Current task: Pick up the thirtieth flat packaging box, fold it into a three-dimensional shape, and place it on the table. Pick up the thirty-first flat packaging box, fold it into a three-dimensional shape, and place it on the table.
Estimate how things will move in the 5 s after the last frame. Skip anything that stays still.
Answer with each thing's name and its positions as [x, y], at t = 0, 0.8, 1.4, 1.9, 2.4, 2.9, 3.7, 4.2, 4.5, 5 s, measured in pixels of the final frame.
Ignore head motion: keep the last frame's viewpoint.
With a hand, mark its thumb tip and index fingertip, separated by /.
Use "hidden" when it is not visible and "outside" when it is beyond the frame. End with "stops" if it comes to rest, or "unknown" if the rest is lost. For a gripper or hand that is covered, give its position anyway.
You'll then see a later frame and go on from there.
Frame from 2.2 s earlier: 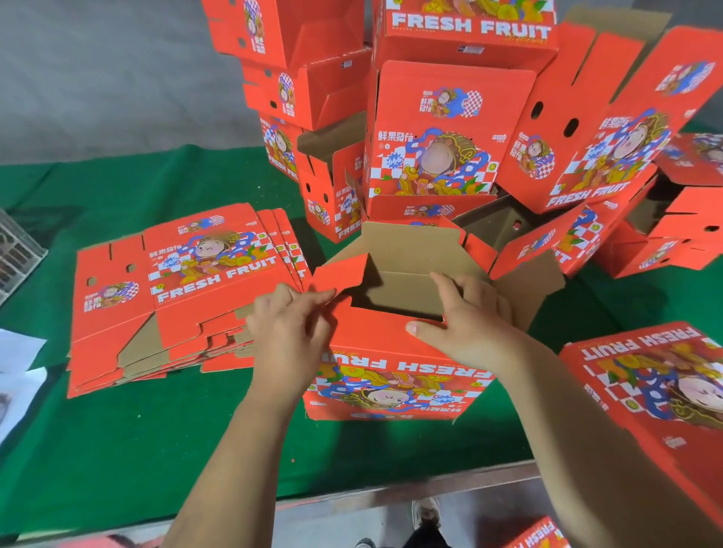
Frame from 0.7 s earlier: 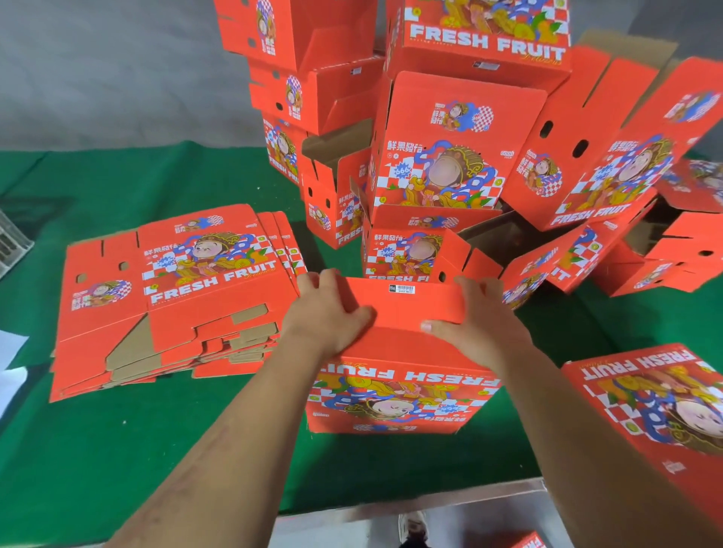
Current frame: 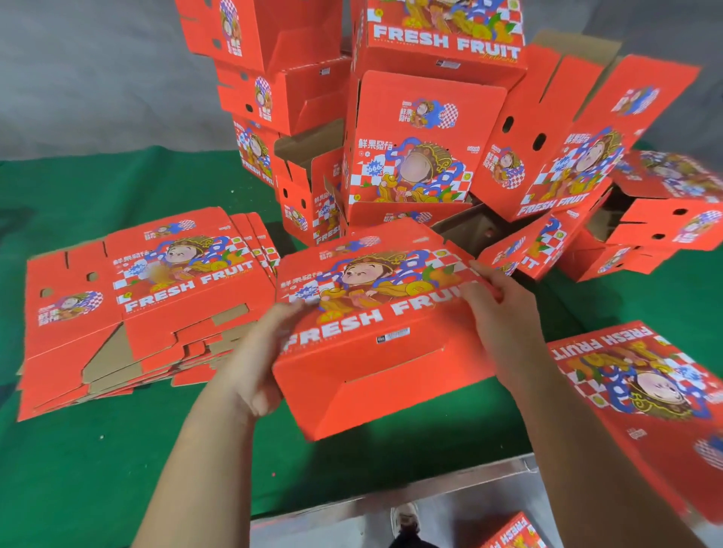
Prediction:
red fresh fruit cardboard box: [382, 322] [381, 291] [388, 312] [450, 318] [488, 289] [525, 278] [553, 274] stops
red fresh fruit cardboard box: [141, 296] [141, 296] [141, 296] [141, 296] [141, 296] [141, 296] [141, 296] [165, 305] [180, 310] [217, 314]
left hand: [318, 309]/[320, 299] [405, 318]/[398, 294] [351, 342]/[328, 320] [412, 381]/[382, 354] [429, 337]/[409, 313] [493, 323]/[484, 302] [442, 304]/[455, 299] [260, 326]/[256, 312] [214, 334]/[189, 303] [226, 311]/[229, 309]
right hand: [468, 283]/[462, 265] [459, 287]/[499, 278] [486, 259]/[460, 271] [559, 268]/[535, 274] [607, 257]/[591, 263] [620, 257]/[637, 255] [451, 305]/[444, 295] [282, 305]/[290, 300] [264, 304]/[272, 299] [283, 285]/[301, 283]

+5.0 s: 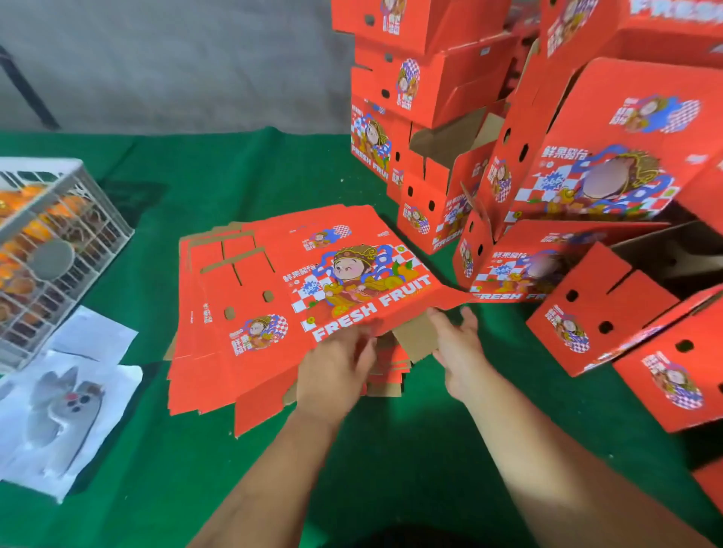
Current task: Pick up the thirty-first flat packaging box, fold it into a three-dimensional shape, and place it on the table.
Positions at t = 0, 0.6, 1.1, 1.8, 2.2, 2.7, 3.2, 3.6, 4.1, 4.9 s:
red fresh fruit cardboard box: [322, 311] [401, 317] [457, 276] [467, 353] [507, 368] [525, 368] [499, 363] [502, 354] [507, 353] [513, 342]
left hand: [373, 338]/[373, 334] [457, 329]/[467, 334] [561, 328]/[561, 314] [542, 390]/[452, 353] [547, 396]/[531, 380] [543, 403]/[458, 351] [524, 396]/[464, 339] [495, 379]/[470, 341] [507, 382]/[488, 318] [540, 362]/[523, 325]
right hand: [427, 312]/[443, 309] [500, 383]/[540, 332] [576, 374]/[570, 351] [628, 437]/[617, 400] [709, 426]/[687, 411] outside [628, 370]/[635, 330] [601, 345]/[605, 294] [625, 356]/[696, 299] [654, 255]/[644, 258]

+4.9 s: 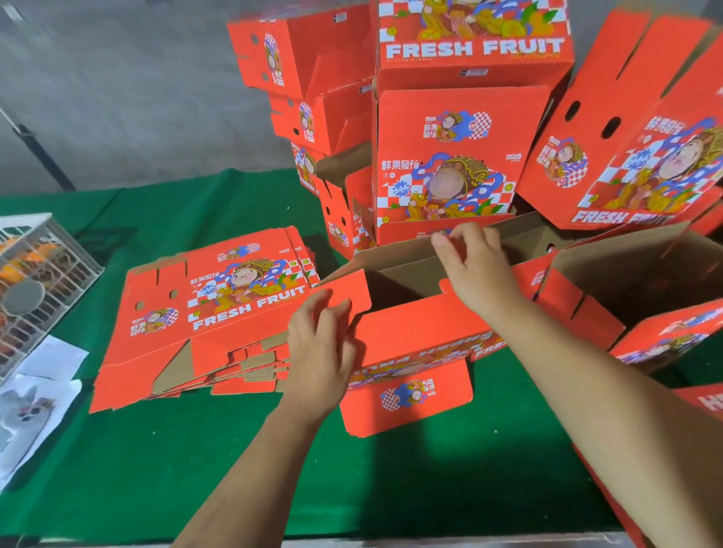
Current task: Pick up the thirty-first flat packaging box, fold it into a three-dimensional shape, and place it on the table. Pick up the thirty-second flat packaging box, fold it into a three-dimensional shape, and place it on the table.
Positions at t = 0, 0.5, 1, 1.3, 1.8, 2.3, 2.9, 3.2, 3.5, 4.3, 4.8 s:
red fresh fruit cardboard box: [407, 333] [378, 328] [260, 301] [250, 326] [230, 318] [85, 256] [200, 206] [476, 100] outside [472, 131] [472, 131]
red fresh fruit cardboard box: [198, 311] [198, 311] [198, 311] [198, 311] [198, 311] [198, 311] [198, 311] [198, 311] [198, 311] [198, 311] [216, 296]
left hand: [348, 334]/[347, 307] [358, 282]/[341, 253] [315, 273]/[331, 306] [330, 294]/[329, 288] [332, 302]/[318, 304] [283, 277]/[306, 276] [363, 311]/[330, 266] [509, 263]/[477, 213] [567, 273]/[580, 233] [404, 272]/[415, 267] [283, 291]/[280, 287]
right hand: [441, 238]/[452, 242] [432, 315]/[436, 297] [431, 269]/[447, 278] [429, 319]/[451, 287] [399, 315]/[448, 290] [467, 271]/[482, 260] [513, 292]/[558, 261] [509, 269]/[606, 212] [631, 248]/[705, 223] [406, 289]/[404, 264] [312, 293]/[318, 278]

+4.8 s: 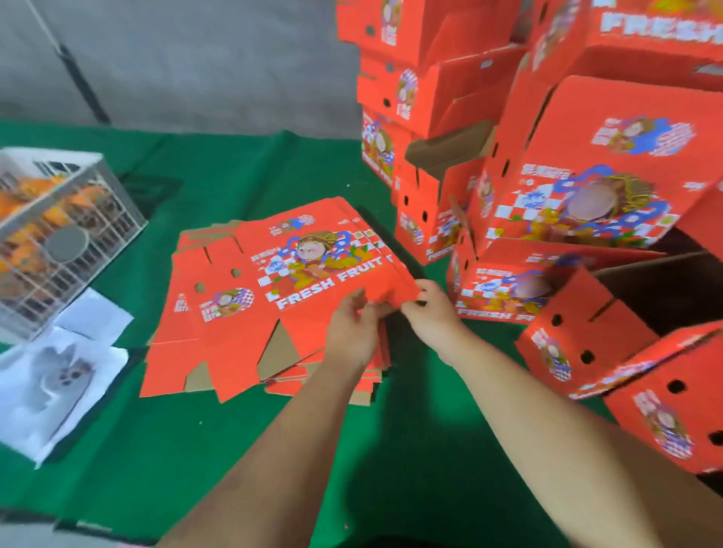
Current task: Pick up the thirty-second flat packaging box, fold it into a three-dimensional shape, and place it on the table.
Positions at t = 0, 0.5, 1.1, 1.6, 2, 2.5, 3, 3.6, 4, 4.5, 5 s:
red fresh fruit cardboard box: [288, 288] [301, 270] [393, 247] [625, 231] [550, 359] [565, 392] [559, 427] [538, 391] [525, 393] [532, 379] [534, 373]
left hand: [375, 301]/[365, 292] [341, 316]/[335, 307] [409, 260]/[422, 260] [501, 237]/[473, 187] [410, 242]/[343, 215] [399, 272]/[399, 254] [414, 343]/[425, 327] [418, 304]/[407, 346] [433, 336]/[380, 250] [467, 309]/[468, 273] [465, 250]/[453, 249]
right hand: [402, 306]/[407, 287] [404, 297]/[405, 295] [427, 341]/[461, 272] [574, 290]/[549, 249] [600, 325]/[559, 304] [626, 353]/[596, 341] [589, 370]/[583, 357] [590, 359]/[650, 339] [518, 349]/[547, 315] [555, 350]/[600, 294] [543, 372]/[531, 337]

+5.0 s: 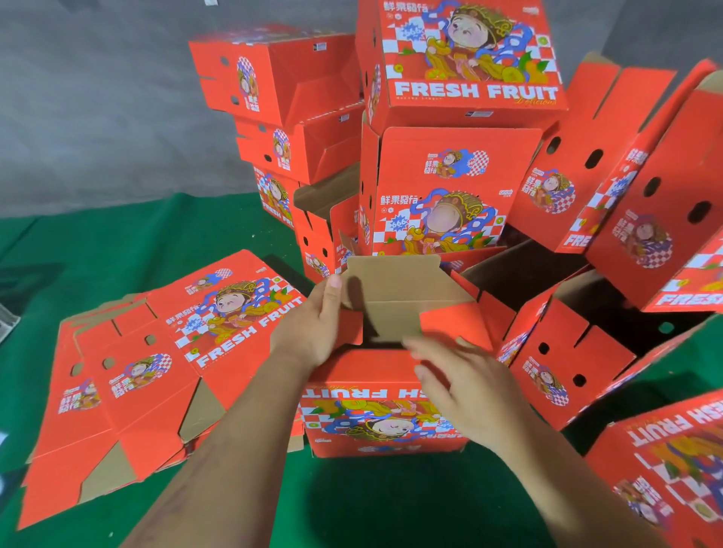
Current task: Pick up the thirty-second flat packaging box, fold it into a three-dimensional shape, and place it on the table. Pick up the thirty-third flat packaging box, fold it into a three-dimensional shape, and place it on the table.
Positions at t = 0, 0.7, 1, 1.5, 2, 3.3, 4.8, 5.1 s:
red fresh fruit cardboard box: [390, 367] [406, 386] [410, 412] [448, 419] [525, 342] outside hidden hidden
red fresh fruit cardboard box: [186, 350] [186, 350] [186, 350] [186, 350] [186, 350] [186, 350] [206, 357] [243, 354]
left hand: [336, 276]/[338, 277] [365, 348]/[321, 327] [325, 332]/[323, 349] [329, 371]/[331, 341] [402, 383]/[371, 325] [629, 434]/[649, 433] [281, 355]/[278, 366] [299, 344]/[309, 366]
right hand: [423, 364]/[410, 338] [432, 366]/[480, 337] [470, 339]/[482, 359] [570, 347]/[568, 359] [680, 419]/[685, 349] [664, 417]/[681, 407] [299, 387]/[315, 365] [311, 380]/[312, 351]

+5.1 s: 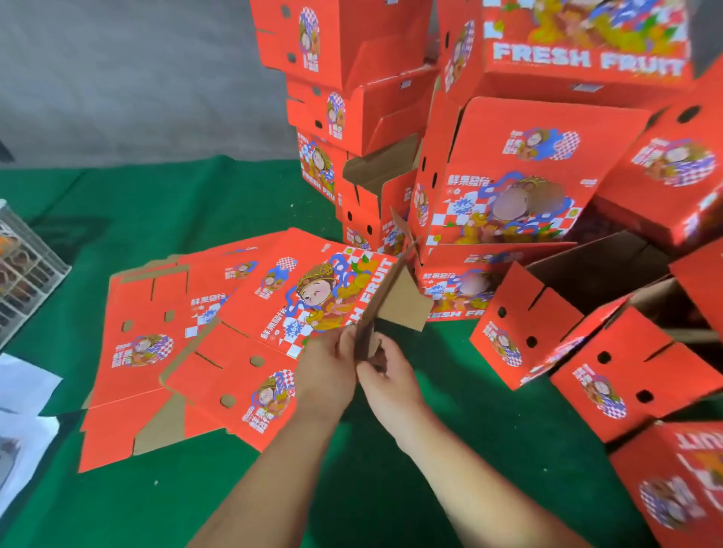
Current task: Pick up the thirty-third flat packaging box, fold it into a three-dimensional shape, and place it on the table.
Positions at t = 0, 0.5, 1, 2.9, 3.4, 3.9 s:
red fresh fruit cardboard box: [299, 333] [409, 321] [450, 294] [530, 386] [523, 377] [487, 376]
left hand: [350, 326]/[360, 351] [420, 321]/[403, 288] [495, 323]/[490, 284] unknown
right hand: [361, 365]/[361, 335] [496, 320]/[479, 294] [480, 335]/[502, 297] [583, 391]/[578, 360] [613, 393]/[585, 362] [536, 380]/[626, 333]

